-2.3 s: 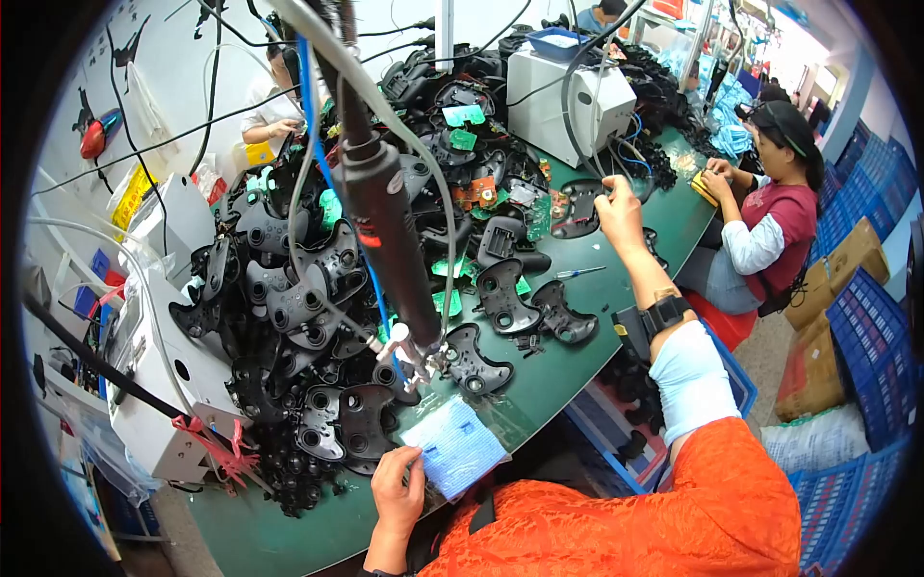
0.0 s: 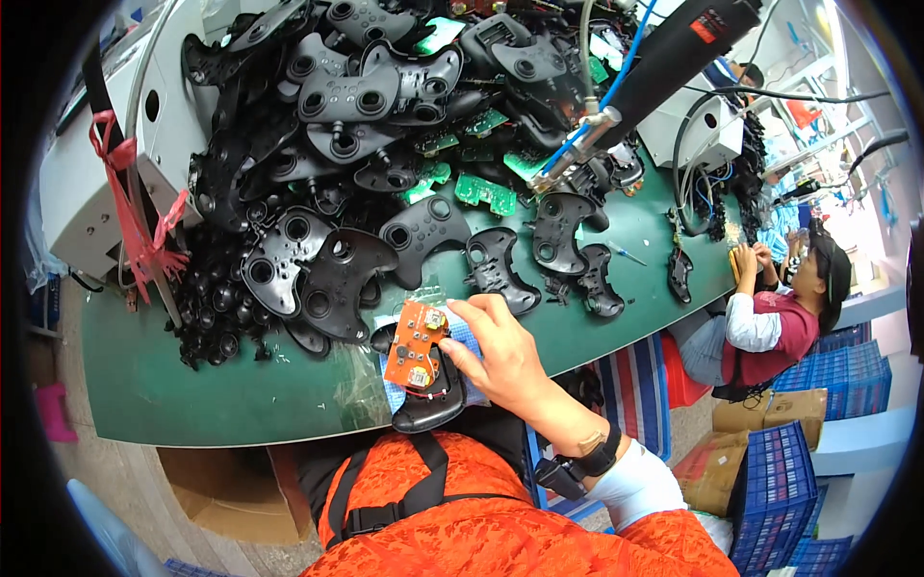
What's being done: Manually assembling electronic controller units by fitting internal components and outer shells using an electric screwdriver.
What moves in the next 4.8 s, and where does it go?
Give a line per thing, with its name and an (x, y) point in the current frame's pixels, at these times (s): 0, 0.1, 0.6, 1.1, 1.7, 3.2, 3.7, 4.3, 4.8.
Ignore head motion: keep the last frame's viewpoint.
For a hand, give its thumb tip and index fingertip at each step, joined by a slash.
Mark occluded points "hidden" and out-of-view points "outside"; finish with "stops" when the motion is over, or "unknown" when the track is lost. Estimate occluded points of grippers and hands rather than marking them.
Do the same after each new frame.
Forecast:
black controller shell with wired orange circuit board: (422, 364) (415, 365) (429, 363) (456, 353) (450, 354) (443, 361) (437, 368) (434, 376) (425, 375)
right hand: (448, 345)/(456, 307) (436, 345)/(439, 306) (468, 337)/(463, 307) (494, 330)/(485, 303) (490, 323)/(481, 299) (476, 352)/(473, 321) (468, 314)/(464, 295) (426, 326)/(397, 323) (423, 327)/(428, 318)

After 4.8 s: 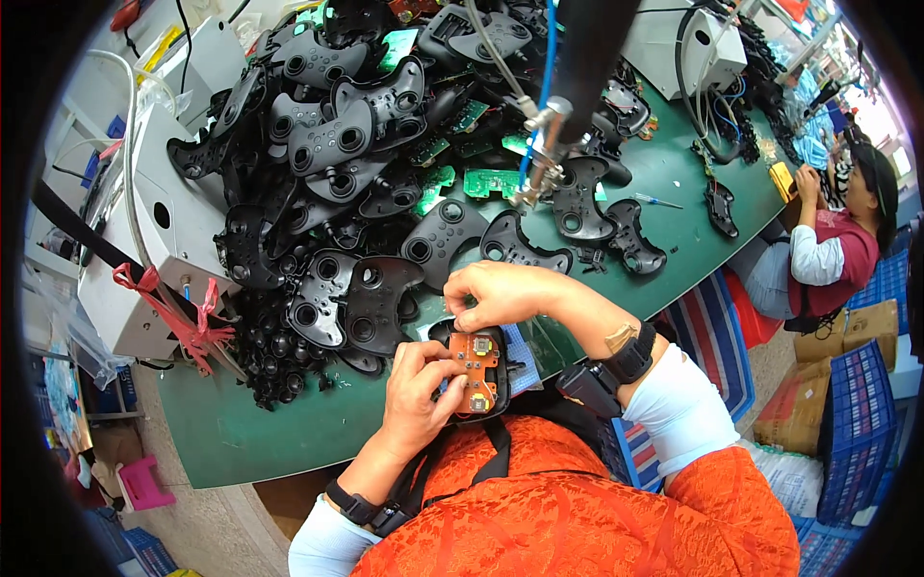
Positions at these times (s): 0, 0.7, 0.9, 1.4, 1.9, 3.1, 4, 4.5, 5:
black controller shell with wired orange circuit board: (474, 372) (465, 380) (465, 376) (475, 369) (475, 364) (495, 365) (494, 364) (493, 365) (489, 371)
left hand: (463, 380)/(460, 369) (449, 391)/(447, 378) (451, 380)/(449, 369) (464, 369)/(460, 359) (464, 362)/(459, 354) (487, 388)/(477, 357) (483, 367)/(481, 355) (482, 362)/(479, 349) (475, 377)/(479, 364)
right hand: (463, 328)/(468, 317) (462, 330)/(461, 320) (456, 328)/(455, 318) (510, 333)/(517, 325) (497, 424)/(486, 403) (539, 381)/(538, 357) (531, 357)/(531, 352) stops

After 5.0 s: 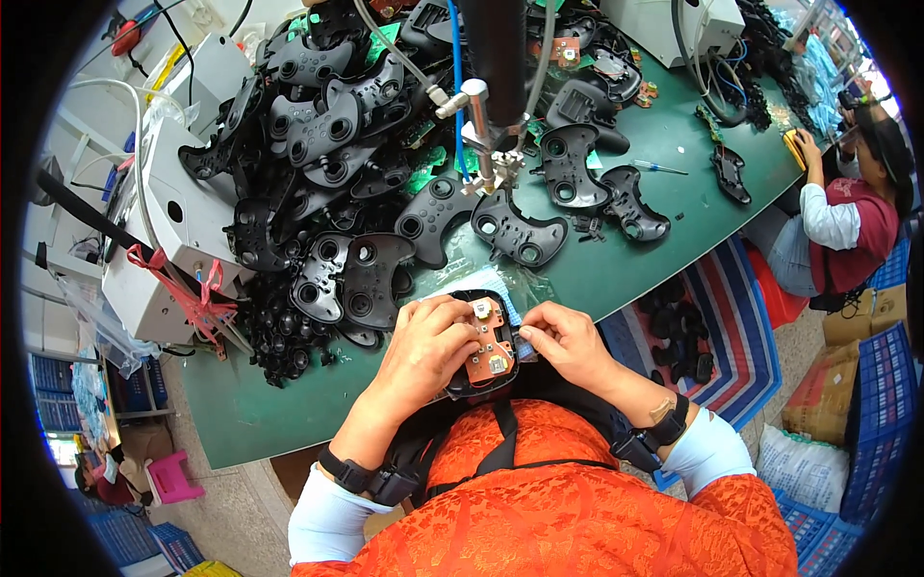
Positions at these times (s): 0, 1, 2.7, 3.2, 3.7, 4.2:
left hand: (469, 349)/(471, 336) (487, 392)/(478, 341) (489, 395)/(484, 341) (488, 394)/(482, 340) (466, 370)/(479, 340) (473, 371)/(475, 333)
right hand: (524, 331)/(531, 327) (510, 309)/(509, 285) (501, 321)/(480, 302) (497, 317)/(476, 303) (539, 329)/(526, 310) (524, 366)/(518, 322)

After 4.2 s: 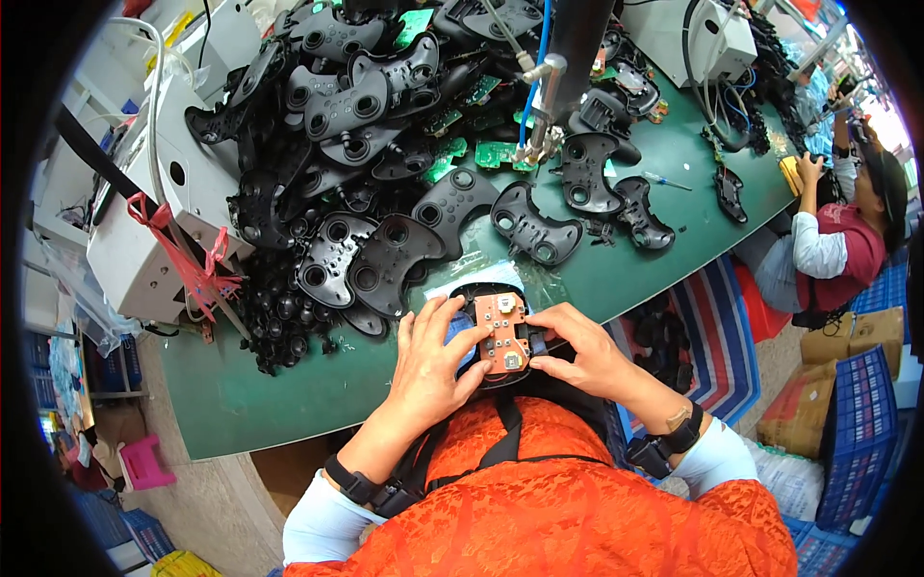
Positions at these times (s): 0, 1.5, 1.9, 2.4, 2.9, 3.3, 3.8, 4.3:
black controller shell with wired orange circuit board: (500, 335) (493, 324) (494, 324) (498, 323) (498, 327) (495, 342) (482, 335) (479, 346)
small black plastic insert: hidden (592, 259) (592, 259) (563, 312) (552, 313) (572, 332) (516, 341) hidden
left hand: (481, 367)/(487, 328) (486, 358)/(479, 319) (483, 359)/(479, 320) (491, 349)/(487, 318) (489, 335)/(489, 305) (502, 320)/(528, 300) (460, 329)/(452, 299) (469, 345)/(433, 302)
right hand: (534, 364)/(531, 320) (601, 265)/(604, 258) (597, 265)/(600, 256) (564, 314)/(568, 311) (553, 312)/(553, 312) (572, 335)/(572, 330) (531, 344)/(529, 345) (524, 300)/(524, 300)

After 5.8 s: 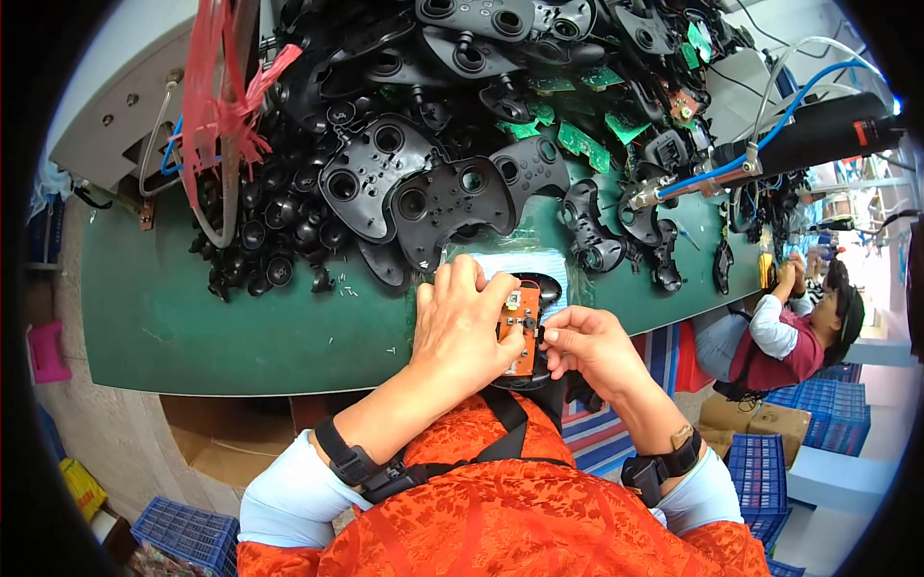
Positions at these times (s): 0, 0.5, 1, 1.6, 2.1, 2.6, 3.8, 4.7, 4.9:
right hand: (547, 329)/(543, 330) (546, 331)/(545, 329) (546, 340)/(545, 332) (540, 335)/(539, 329) (542, 334)/(540, 331) (545, 332)/(543, 331) (541, 340)/(540, 332) (560, 329)/(566, 321) (560, 339)/(559, 326)

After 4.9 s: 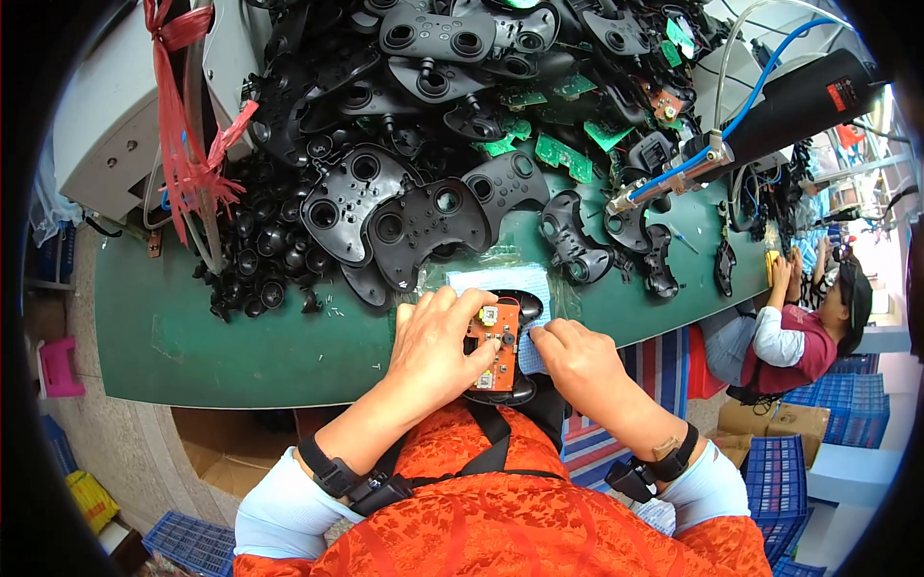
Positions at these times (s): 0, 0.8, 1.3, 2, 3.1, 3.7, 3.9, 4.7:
left hand: (490, 344)/(488, 304) (490, 349)/(511, 327) (447, 345)/(456, 332) (478, 331)/(494, 302) (487, 331)/(495, 303) stops
right hand: (547, 353)/(544, 340) (544, 349)/(538, 332) (539, 339)/(547, 335) (528, 345)/(531, 349) stops

